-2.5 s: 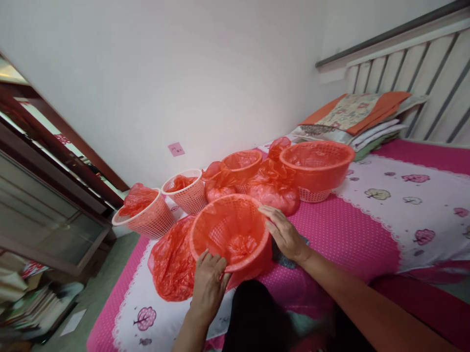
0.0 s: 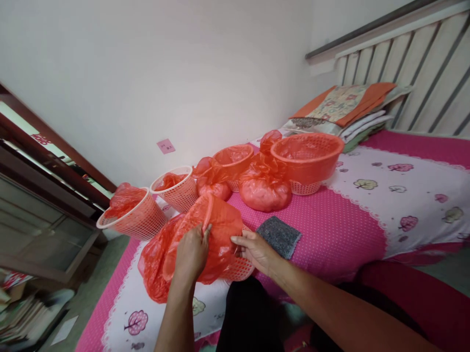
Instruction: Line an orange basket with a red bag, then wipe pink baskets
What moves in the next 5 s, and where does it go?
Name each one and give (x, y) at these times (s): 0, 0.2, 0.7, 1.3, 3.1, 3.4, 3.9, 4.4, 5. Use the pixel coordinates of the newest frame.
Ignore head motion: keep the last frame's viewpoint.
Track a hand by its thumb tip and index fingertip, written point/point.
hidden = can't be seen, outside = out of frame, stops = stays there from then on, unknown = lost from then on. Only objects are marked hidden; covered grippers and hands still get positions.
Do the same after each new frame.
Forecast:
orange mesh basket: (217, 243) (217, 242) (217, 238) (216, 243) (204, 240) (213, 232) (216, 236) (215, 240) (215, 240)
red plastic liner bag: (208, 240) (207, 238) (209, 234) (208, 240) (199, 238) (205, 230) (209, 235) (209, 238) (209, 240)
left hand: (208, 226)/(206, 239) (206, 224)/(205, 238) (209, 222)/(208, 235) (207, 230)/(206, 241) (225, 233)/(221, 236) (210, 229)/(210, 241) (218, 239)/(217, 254) (215, 239)/(213, 255) (215, 248)/(212, 264)
right hand: (232, 235)/(232, 237) (240, 230)/(242, 236) (222, 267)/(227, 268) (232, 245)/(238, 248) (246, 232)/(233, 250) (256, 217)/(242, 233) (237, 235)/(240, 235) (231, 244)/(235, 243) (238, 230)/(244, 238)

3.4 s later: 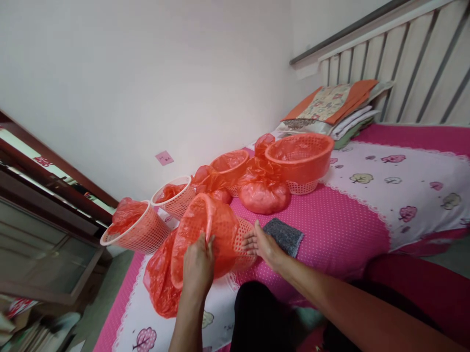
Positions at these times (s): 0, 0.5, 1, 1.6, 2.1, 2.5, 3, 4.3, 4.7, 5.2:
orange mesh basket: (214, 240) (218, 244) (217, 248) (218, 248) (219, 249) (218, 247) (219, 249) (220, 253) stops
red plastic liner bag: (206, 239) (211, 243) (211, 247) (211, 248) (211, 248) (210, 247) (209, 249) (210, 254) stops
left hand: (212, 237)/(213, 249) (220, 246)/(220, 261) (217, 247)/(216, 263) (218, 256)/(216, 273) unknown
right hand: (256, 221)/(244, 238) (239, 240)/(242, 241) (233, 250)/(237, 249) (239, 235)/(246, 244) (241, 240)/(238, 232) (234, 264)/(223, 245) (252, 249)/(244, 237) (237, 244)/(239, 250) (236, 251)/(242, 254) (233, 262)/(238, 263)

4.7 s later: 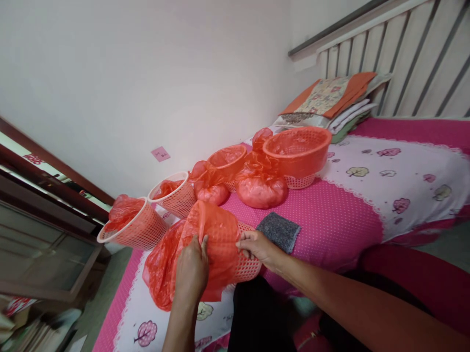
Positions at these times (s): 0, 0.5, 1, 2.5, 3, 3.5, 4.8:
orange mesh basket: (219, 248) (218, 251) (216, 252) (215, 256) (213, 263) (210, 237) (217, 250)
red plastic liner bag: (210, 249) (209, 251) (208, 252) (203, 257) (202, 247) (201, 236) (209, 250)
left hand: (204, 237)/(204, 244) (202, 239)/(202, 243) (207, 245)/(206, 250) (191, 257)/(193, 267) unknown
right hand: (235, 245)/(240, 248) (231, 256)/(236, 256) (234, 245)/(240, 247) (242, 256)/(237, 250) (239, 264)/(235, 258) (239, 262)/(234, 258) (241, 231)/(245, 236)

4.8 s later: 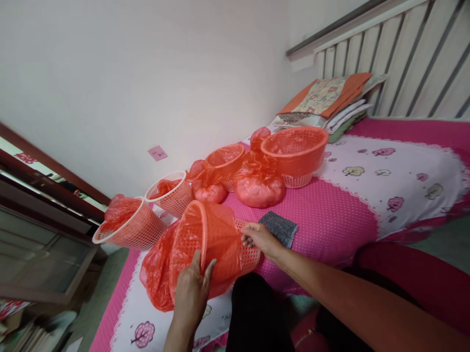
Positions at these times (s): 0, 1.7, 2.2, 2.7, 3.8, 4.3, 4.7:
orange mesh basket: (215, 249) (209, 258) (208, 250) (211, 252) (214, 255) (211, 263) (208, 261)
red plastic liner bag: (207, 249) (198, 260) (196, 251) (203, 254) hidden (201, 265) (200, 262)
left hand: (210, 259)/(200, 251) (184, 237)/(173, 231) (188, 241)/(186, 255) (204, 244)/(201, 250) unknown
right hand: (239, 230)/(243, 235) (238, 261)/(231, 250) (238, 260)/(230, 253) (223, 251)/(225, 246) (240, 248)/(235, 241) (238, 255)/(233, 248) (237, 259)/(232, 253)

